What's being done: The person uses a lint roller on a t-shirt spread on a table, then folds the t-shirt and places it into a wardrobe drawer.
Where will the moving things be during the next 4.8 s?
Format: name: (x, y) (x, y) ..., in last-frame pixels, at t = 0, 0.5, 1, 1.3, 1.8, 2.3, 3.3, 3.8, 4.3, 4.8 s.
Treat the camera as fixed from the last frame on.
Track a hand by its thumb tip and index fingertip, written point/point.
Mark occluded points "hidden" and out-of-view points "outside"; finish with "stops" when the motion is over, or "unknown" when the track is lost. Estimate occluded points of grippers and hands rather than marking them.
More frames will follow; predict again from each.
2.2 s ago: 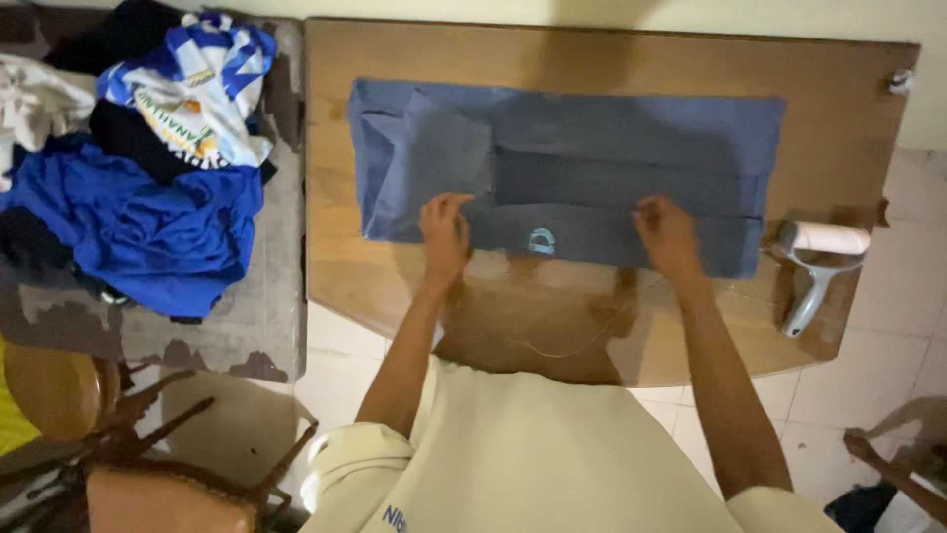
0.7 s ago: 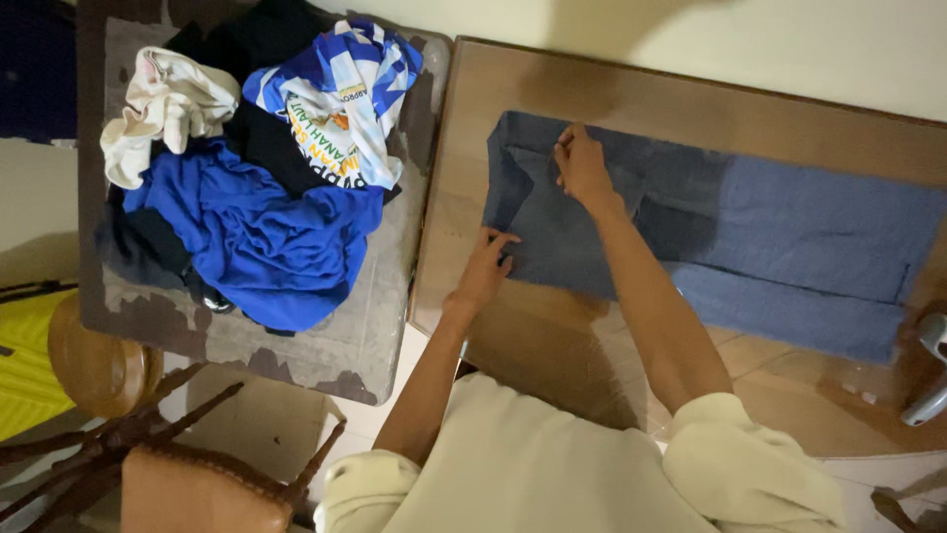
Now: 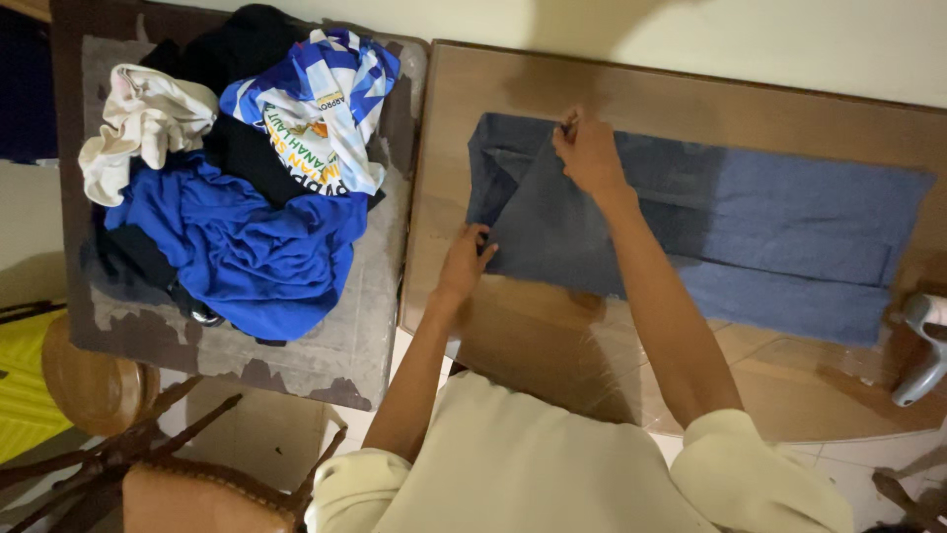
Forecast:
left hand: (496, 246)/(487, 229) (496, 242)/(486, 232) (483, 253)/(476, 245) (479, 250)/(470, 243) (486, 247)/(474, 230) (444, 241)/(448, 227) (489, 239)/(486, 220) (494, 238)/(487, 224) (492, 239)/(486, 224) (489, 239)/(489, 232)
right hand: (557, 130)/(564, 128) (624, 141)/(633, 139) (613, 167)/(621, 163) (624, 161)/(633, 155) (541, 141)/(553, 125) (567, 133)/(569, 128) (593, 246)/(601, 243) (594, 243)/(617, 241) (603, 239)/(615, 238) (588, 213)/(616, 188)

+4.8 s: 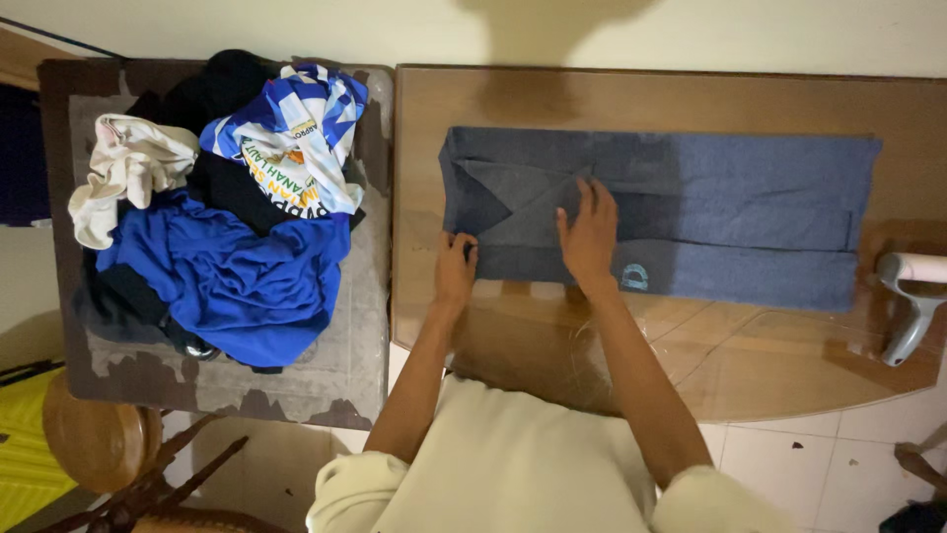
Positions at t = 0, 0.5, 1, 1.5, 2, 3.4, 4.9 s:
blue-gray t-shirt: (656, 216) (657, 208) (663, 199) (663, 199) (665, 207) (612, 210) (576, 213)
left hand: (474, 247)/(472, 239) (491, 249)/(491, 224) (515, 260)/(516, 224) (534, 261)/(549, 233) (679, 265)/(695, 252) (705, 179)/(696, 161) (596, 196)/(593, 167)
right hand: (563, 209)/(587, 183) (536, 197)/(565, 163) (584, 177)/(618, 145) (741, 269)/(782, 248) (786, 287)/(817, 278) (710, 264)/(716, 249) (598, 258)/(604, 256)

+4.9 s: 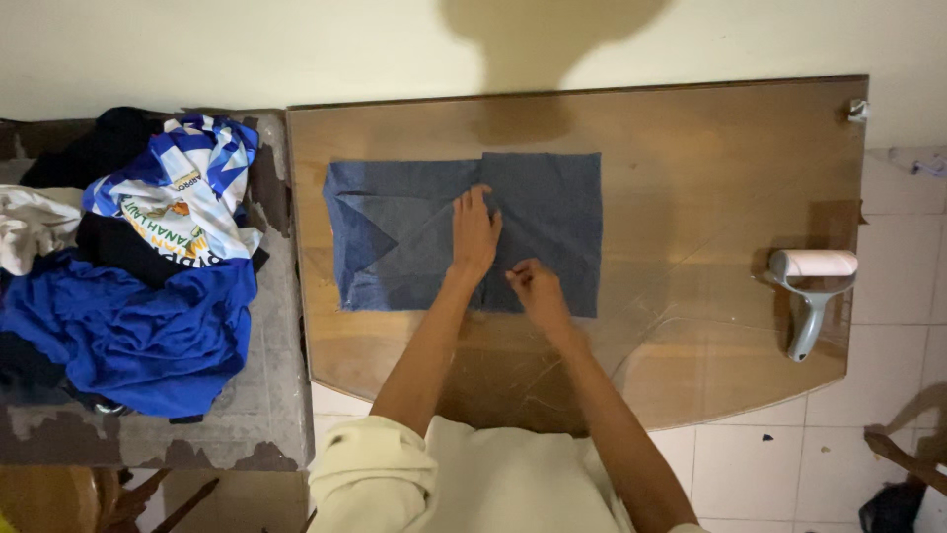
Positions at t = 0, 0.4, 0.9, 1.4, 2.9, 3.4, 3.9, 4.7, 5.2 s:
blue-gray t-shirt: (466, 234) (471, 228) (474, 221) (482, 225) (569, 316) (568, 381) (567, 363) (561, 300) (555, 294)
left hand: (497, 213)/(487, 185) (485, 226)/(495, 196) (596, 311)/(600, 277) (599, 323)/(600, 299) (494, 391)/(482, 384) (480, 441)/(483, 431) (465, 385)/(466, 374) (482, 244)/(481, 232) (477, 237)/(471, 234)
right hand: (509, 273)/(517, 270) (505, 256)/(503, 247) (594, 158)/(603, 152) (606, 176)/(618, 165) (632, 404)/(641, 400) (646, 450)/(638, 438) (664, 392)/(665, 385) (647, 237)/(650, 235) (631, 226)/(636, 230)

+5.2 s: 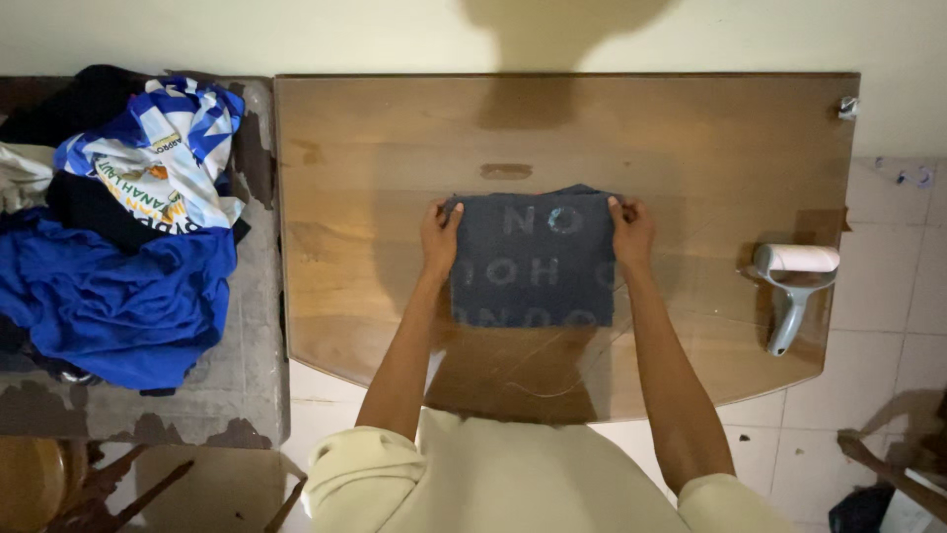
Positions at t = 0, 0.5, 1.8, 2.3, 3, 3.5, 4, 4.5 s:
left hand: (460, 204)/(455, 202) (454, 207)/(452, 207) (462, 297)/(450, 290) (467, 308)/(459, 304) (457, 308)/(451, 308) (449, 302)/(444, 303) stops
right hand: (613, 198)/(618, 203) (606, 182)/(613, 188) (588, 284)/(603, 282) (600, 297)/(605, 298) (597, 310)/(606, 306) (592, 312)/(601, 309) stops

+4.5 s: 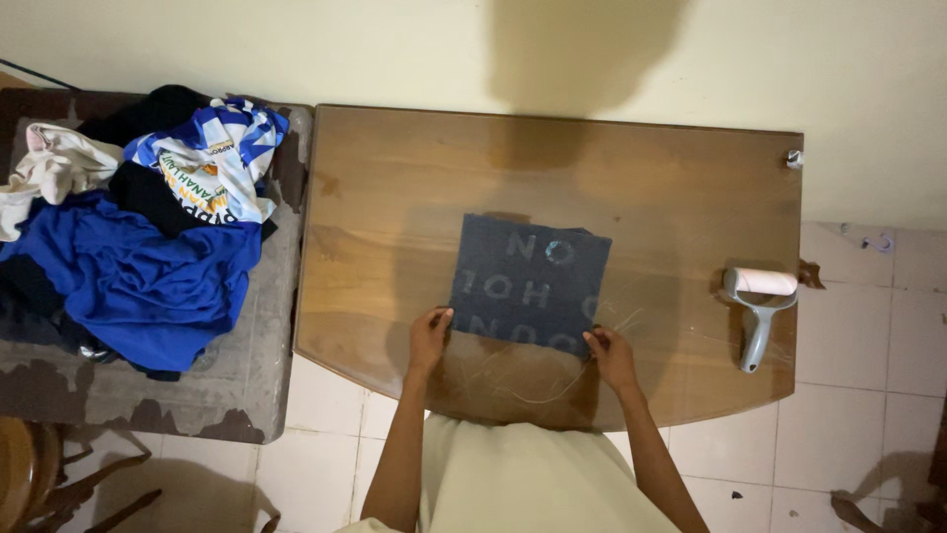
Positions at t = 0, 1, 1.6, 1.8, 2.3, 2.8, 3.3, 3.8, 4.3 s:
left hand: (451, 311)/(450, 312) (464, 301)/(455, 299) (466, 275)/(450, 255) (485, 243)/(470, 212) (493, 237)/(482, 229) (475, 236)/(470, 231) (465, 226)/(447, 213) (467, 273)/(453, 250) (475, 278)/(465, 239)
right hand: (584, 333)/(590, 334) (579, 323)/(595, 320) (602, 269)/(616, 268) (591, 250)/(605, 247) (597, 243)/(606, 239) (591, 243)/(597, 242) (600, 241)/(610, 244) (596, 292)/(602, 290) (603, 297)/(611, 296)

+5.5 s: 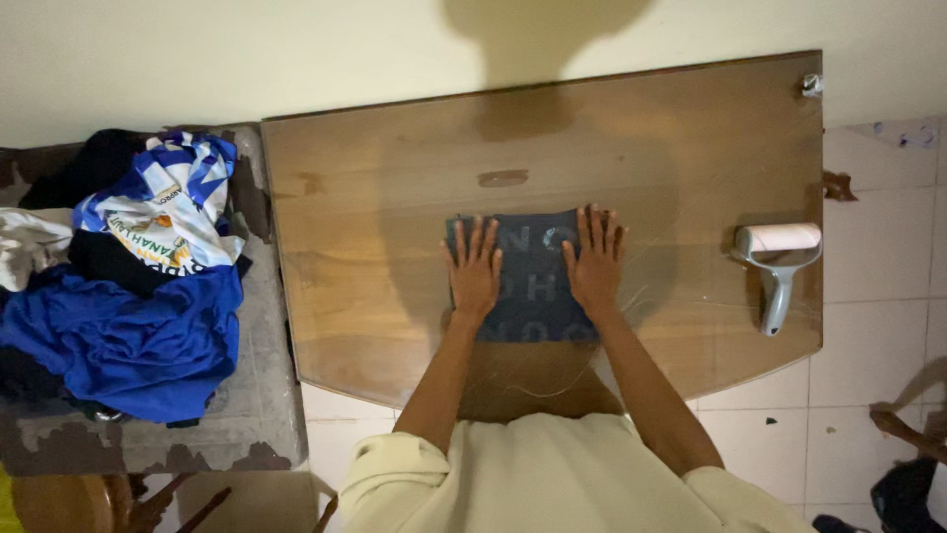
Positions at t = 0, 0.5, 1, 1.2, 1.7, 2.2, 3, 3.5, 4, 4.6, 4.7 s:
blue-gray t-shirt: (533, 277) (533, 277) (533, 279) (534, 280) (538, 279) (539, 288) (539, 288) (539, 288) (539, 286) (561, 292) (565, 291)
left hand: (500, 251)/(492, 221) (501, 303)/(503, 275) (470, 315)/(446, 291) (475, 321)/(452, 301) (467, 323)/(456, 309) (524, 334)/(525, 304) (528, 278)/(522, 246) (485, 309)/(451, 282) (484, 289)/(473, 277) (488, 277)/(504, 267) (477, 281)/(489, 265)
right hand: (566, 242)/(587, 209) (531, 303)/(538, 269) (606, 301)/(627, 292) (599, 313)/(616, 304) (612, 314)/(622, 312) (556, 316)/(569, 287) (554, 256)/(570, 221) (562, 306)/(584, 275) (558, 303)/(581, 271) (518, 285)/(520, 262) (525, 283)/(527, 266)

